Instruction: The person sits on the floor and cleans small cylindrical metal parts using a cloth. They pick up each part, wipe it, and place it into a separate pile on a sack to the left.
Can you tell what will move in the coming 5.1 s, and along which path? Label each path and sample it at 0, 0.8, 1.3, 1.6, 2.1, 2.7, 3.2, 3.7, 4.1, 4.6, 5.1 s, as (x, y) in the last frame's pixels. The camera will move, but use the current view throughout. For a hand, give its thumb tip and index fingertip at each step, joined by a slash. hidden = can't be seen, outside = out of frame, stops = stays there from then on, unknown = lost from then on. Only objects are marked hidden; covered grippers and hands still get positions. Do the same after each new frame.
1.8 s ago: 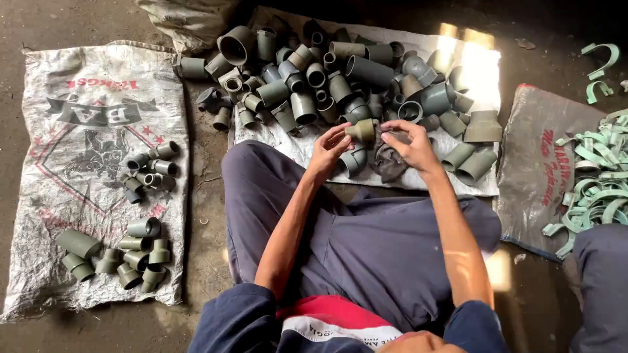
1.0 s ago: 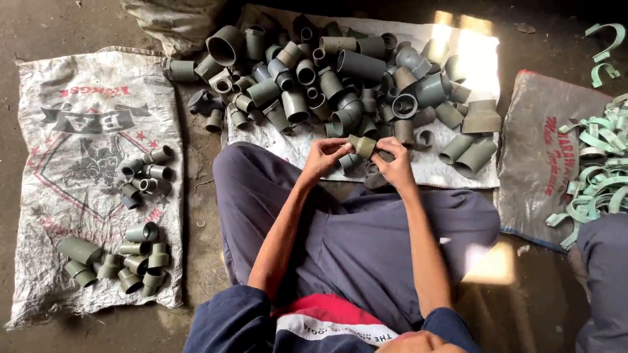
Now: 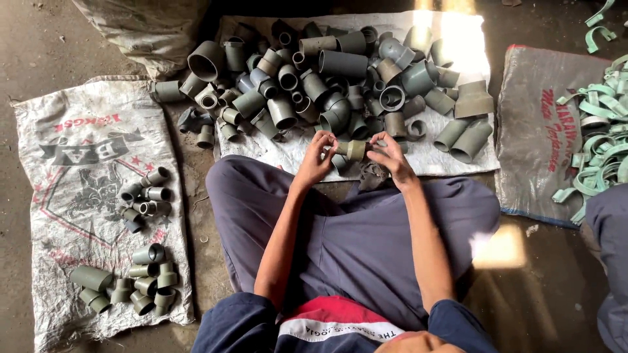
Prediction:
olive reducer pipe fitting: (353, 150) (371, 140) (365, 139) (365, 140) (381, 145) (375, 137) (361, 134) (349, 139) (350, 142) stops
gray-brown cloth rag: (373, 172) (338, 121) (340, 122) (345, 112) (261, 71) (284, 115) (296, 131) stops
left hand: (338, 147)/(337, 147) (315, 99)/(311, 103) (345, 122)/(351, 123) (349, 110)/(349, 114) (161, 10)/(171, 16) (325, 103)/(322, 97) (342, 147)/(337, 142) (338, 153)/(341, 148) (340, 152)/(337, 146) (333, 156)/(337, 151) (328, 148)/(321, 141)
right hand: (365, 155)/(370, 145) (363, 152)/(368, 128) (359, 147)/(359, 125) (351, 141)/(358, 128) (376, 155)/(379, 139) (380, 139)/(387, 122) (363, 141)/(372, 132) (352, 148)/(353, 144) (356, 148)/(351, 142) stops

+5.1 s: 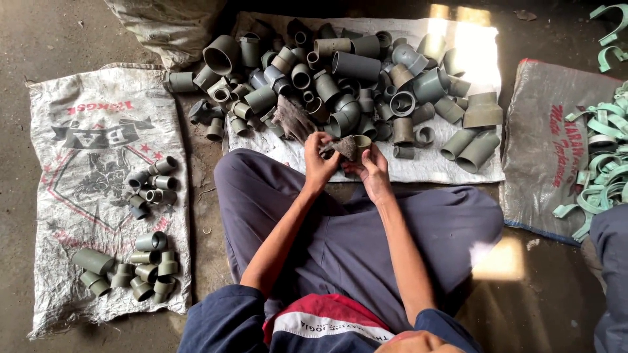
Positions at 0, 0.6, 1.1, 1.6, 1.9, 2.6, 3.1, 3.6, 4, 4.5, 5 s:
olive reducer pipe fitting: (360, 146) (358, 147) (350, 155) (356, 150) (355, 153) (353, 153) (355, 153) (354, 151) (358, 155) stops
left hand: (336, 148)/(331, 140) (348, 149)/(346, 136) (339, 155)/(343, 147) (352, 155)/(348, 143) (346, 154)/(343, 147) (344, 161)/(344, 151) (350, 159)/(351, 148) (349, 155)/(345, 151) (352, 157)/(346, 138) (348, 158)/(330, 140) (350, 159)/(336, 139)
right hand: (365, 148)/(359, 140) (357, 147)/(358, 135) (357, 153)/(349, 146) (352, 152)/(360, 139) (362, 151)/(356, 145) (358, 149)/(355, 142) (363, 146)/(363, 141) (358, 145)/(356, 140) (365, 143)/(354, 149) (357, 149)/(356, 143) (367, 145)/(363, 143)

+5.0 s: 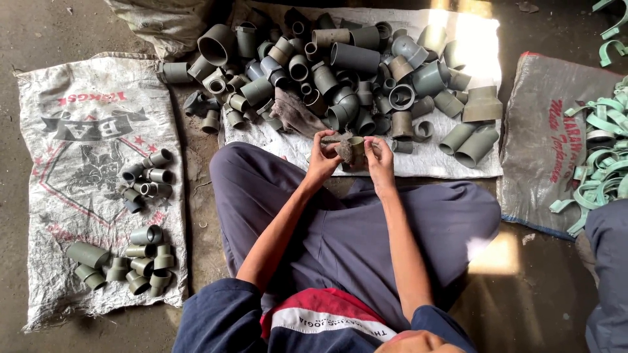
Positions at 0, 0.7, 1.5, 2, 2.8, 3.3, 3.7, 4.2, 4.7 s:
olive reducer pipe fitting: (356, 150) (357, 149) (356, 145) (357, 149) (361, 151) (372, 138) (348, 139) (351, 145) (349, 148)
left hand: (349, 154)/(335, 132) (347, 155)/(334, 127) (350, 151)/(336, 127) (343, 152)/(327, 130) (346, 152)/(351, 150) (338, 141)/(337, 135) (345, 145)/(343, 139) (341, 148)/(342, 148) (346, 137)/(347, 136)
right hand: (366, 139)/(363, 137) (365, 138)/(352, 142) (352, 144)/(351, 143) (365, 139)/(355, 141) (356, 155)/(360, 142) (368, 149)/(381, 133) (343, 149)/(357, 132) (363, 139)/(350, 153) (343, 154)/(350, 146)

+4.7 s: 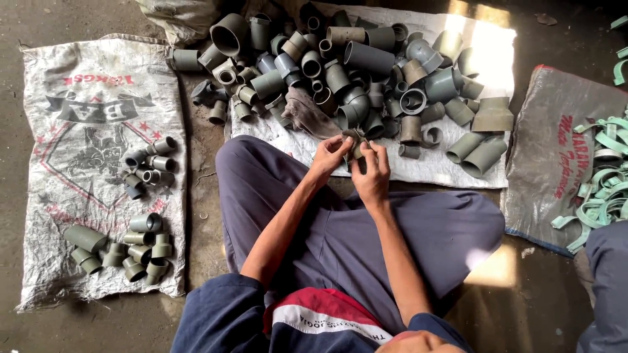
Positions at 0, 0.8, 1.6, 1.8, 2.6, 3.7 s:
olive reducer pipe fitting: (359, 149) (367, 138) (259, 165) (168, 193) (116, 247) (156, 236)
left hand: (356, 138)/(357, 136) (328, 133)/(323, 123) (246, 178)/(226, 156) (159, 204)/(147, 194) (93, 257)/(99, 254) (131, 236)/(153, 240)
right hand: (353, 154)/(361, 148) (373, 146)/(365, 141) (337, 176)/(341, 146) (345, 174)/(353, 159) (353, 170)/(358, 159) (352, 138)/(359, 128)

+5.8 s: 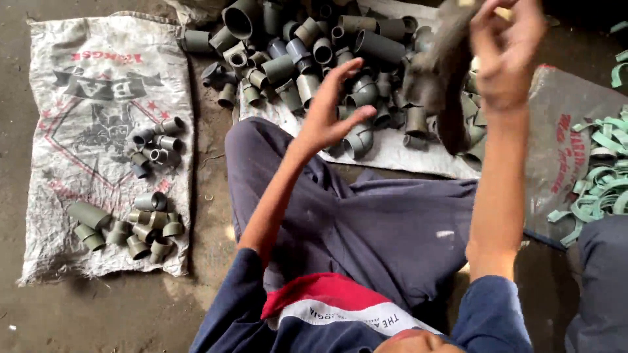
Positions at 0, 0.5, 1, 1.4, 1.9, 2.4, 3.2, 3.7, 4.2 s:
gray-brown cloth rag: hidden (408, 124) (392, 132) (404, 139) (403, 142) (413, 119) (431, 107) (409, 121) (417, 119)
left hand: (372, 111)/(358, 63) (388, 117)/(385, 96) (387, 123)/(380, 118) (376, 134)/(376, 134) (371, 133)/(370, 130) (406, 108)/(403, 86) (415, 72)/(407, 78) (389, 109)/(391, 102) (386, 100)/(384, 88)

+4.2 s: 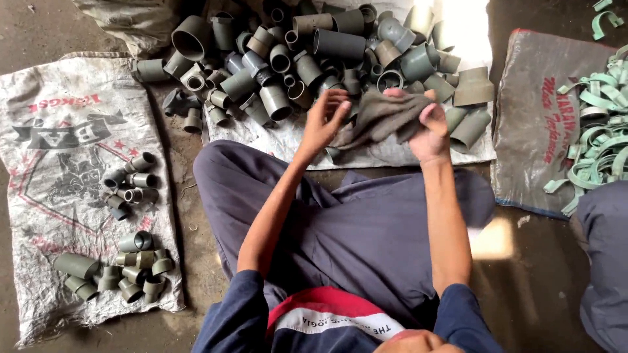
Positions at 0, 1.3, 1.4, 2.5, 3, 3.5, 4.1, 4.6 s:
gray-brown cloth rag: (388, 118) (409, 133) (409, 135) (443, 127) (447, 127) (387, 141) (384, 153) (389, 149)
short gray-green pipe coupling: hidden (311, 135) (311, 121) (307, 152) stops
small gray pipe fitting: (351, 81) (351, 81) (351, 81) (354, 78) (365, 69) (339, 131) (342, 141) (343, 136)
left hand: (350, 105)/(346, 93) (317, 138)/(301, 126) (309, 124)/(302, 114) (357, 100)/(356, 75) (361, 87)/(369, 55) (328, 129)/(332, 118) (333, 136)/(338, 121) (340, 136)/(345, 137)
right hand: (432, 102)/(424, 105) (425, 114)/(425, 109) (422, 115)/(422, 111) (473, 107)/(473, 105) (471, 106)/(473, 103) (362, 129)/(365, 119) (355, 133)/(353, 130) (364, 130)/(364, 123)

